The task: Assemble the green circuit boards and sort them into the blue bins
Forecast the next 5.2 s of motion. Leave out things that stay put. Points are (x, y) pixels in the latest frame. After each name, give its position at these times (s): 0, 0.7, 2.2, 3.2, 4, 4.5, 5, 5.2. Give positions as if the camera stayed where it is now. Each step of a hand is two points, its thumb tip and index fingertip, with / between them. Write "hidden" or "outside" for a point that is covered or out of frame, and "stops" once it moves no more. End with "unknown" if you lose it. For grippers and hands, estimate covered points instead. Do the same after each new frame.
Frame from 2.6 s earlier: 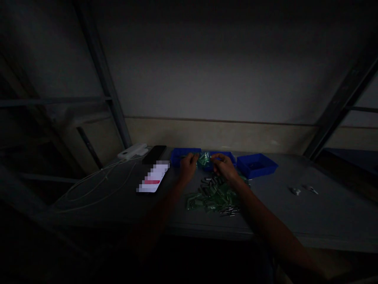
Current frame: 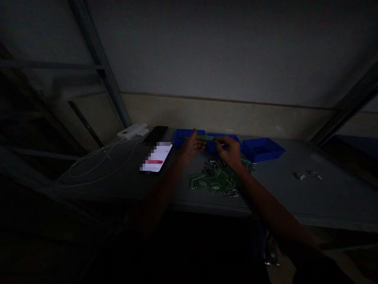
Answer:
green circuit board: (206, 138) (209, 137) (211, 146) (201, 155) (204, 141) (205, 135) (206, 141) (212, 139)
left hand: (197, 129)/(204, 140) (202, 138)/(202, 136) (205, 142)/(208, 143) (201, 140)/(205, 139) (197, 129)/(205, 144) (202, 139)/(203, 135) (199, 144)/(205, 142) (202, 144)/(208, 142)
right hand: (217, 142)/(213, 141) (225, 133)/(220, 144) (222, 132)/(211, 144) (198, 164)/(199, 161) (211, 143)/(206, 140) (217, 145)/(210, 140) (213, 138)/(213, 148) (218, 138)/(216, 142)

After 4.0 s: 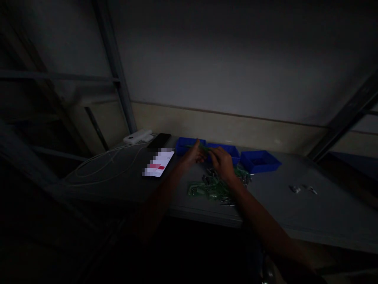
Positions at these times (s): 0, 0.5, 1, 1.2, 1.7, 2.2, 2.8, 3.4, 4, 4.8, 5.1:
green circuit board: (205, 150) (205, 145) (207, 150) (212, 148) (207, 149) (211, 151) (211, 151) (212, 151) (211, 151) (211, 151) (214, 148)
left hand: (199, 138)/(205, 153) (203, 148)/(204, 145) (200, 152)/(205, 151) (203, 153)/(208, 151) (204, 145)/(205, 146) (208, 149)/(208, 148) (209, 151)/(207, 152) (207, 156)/(208, 151) (207, 154)/(207, 155) stops
right hand: (211, 152)/(206, 149) (217, 154)/(210, 149) (213, 148)/(213, 157) (217, 148)/(216, 152) (217, 153)/(212, 149) (211, 151)/(214, 157) (215, 152)/(216, 157) stops

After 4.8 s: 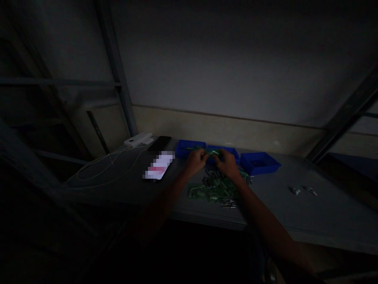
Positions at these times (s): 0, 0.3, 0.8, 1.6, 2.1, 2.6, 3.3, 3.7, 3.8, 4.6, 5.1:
green circuit board: (211, 153) (214, 151) (210, 153) (214, 150) (209, 149) (215, 152) (212, 148) (209, 147) (209, 149) (203, 152) (190, 186)
left hand: (208, 156)/(206, 159) (209, 157)/(209, 159) (203, 144)/(210, 156) (209, 151)/(212, 153) (206, 148)/(207, 148) (213, 160)/(216, 151) (203, 146)/(205, 152) (198, 140)/(204, 148) (202, 143)/(205, 149) (205, 151)/(206, 146) (212, 161)/(211, 164)
right hand: (213, 155)/(215, 157) (215, 154)/(216, 157) (216, 156)/(213, 152) (217, 151)/(214, 152) (215, 158)/(211, 152) (217, 150)/(214, 158) (216, 153)/(217, 160) (216, 155)/(215, 158) (216, 155)/(215, 156) (206, 157)/(208, 155) (212, 156)/(211, 158)

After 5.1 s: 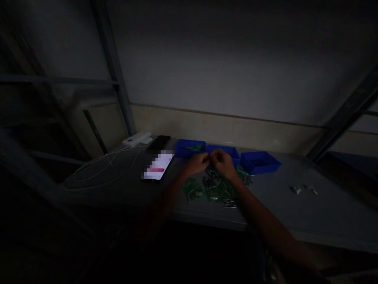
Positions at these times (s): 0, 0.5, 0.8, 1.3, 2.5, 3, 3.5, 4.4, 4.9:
green circuit board: (190, 185) (194, 187) (201, 164) (220, 150) (182, 122) (198, 147) (195, 148) stops
green circuit board: (196, 194) (196, 194) (196, 194) (196, 194) (196, 194) (196, 194) (201, 174) (215, 152) (214, 156)
left hand: (212, 161)/(212, 163) (205, 177)/(207, 178) (203, 161)/(204, 161) (222, 141)/(222, 141) (179, 123)/(182, 118) (197, 150)/(198, 152) (203, 173)/(200, 170) (213, 152)/(213, 156) (205, 152)/(208, 155)
right hand: (212, 155)/(212, 158) (212, 156)/(210, 159) (208, 157)/(208, 160) (219, 147)/(218, 150) (220, 152)/(219, 148) (216, 154)/(214, 155) (210, 158)/(208, 160) (219, 151)/(220, 155) (220, 151)/(219, 154)

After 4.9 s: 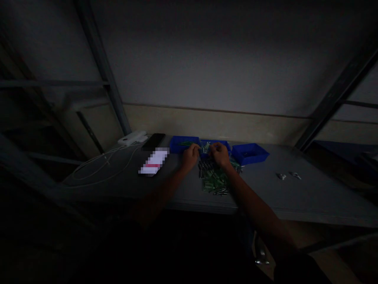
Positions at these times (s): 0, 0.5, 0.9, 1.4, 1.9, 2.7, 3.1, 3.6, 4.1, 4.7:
left hand: (198, 146)/(201, 149) (195, 142)/(199, 152) (197, 146)/(197, 146) (200, 150)/(199, 151) (195, 144)/(198, 150) (201, 150)/(200, 148) (193, 143)/(198, 156) (196, 147)/(196, 146) (195, 151)/(196, 150) (195, 145)/(198, 150)
right hand: (211, 144)/(211, 147) (208, 145)/(209, 152) (204, 149)/(204, 148) (207, 150)/(207, 149) (209, 154)/(207, 152) (207, 151)/(208, 153) (207, 151)/(207, 152) (206, 148)/(206, 153) (207, 144)/(206, 153) (208, 148)/(210, 148)

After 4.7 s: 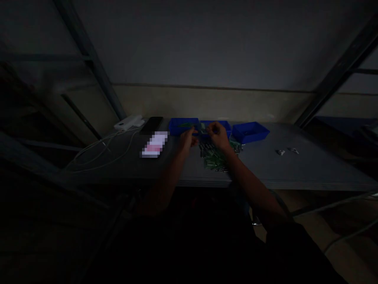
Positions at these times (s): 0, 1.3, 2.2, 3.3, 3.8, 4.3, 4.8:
left hand: (193, 127)/(197, 132) (192, 133)/(194, 128) (195, 133)/(198, 132) (198, 129)/(198, 133) (198, 131)/(197, 130) (195, 132)/(199, 130) (201, 132)/(202, 132)

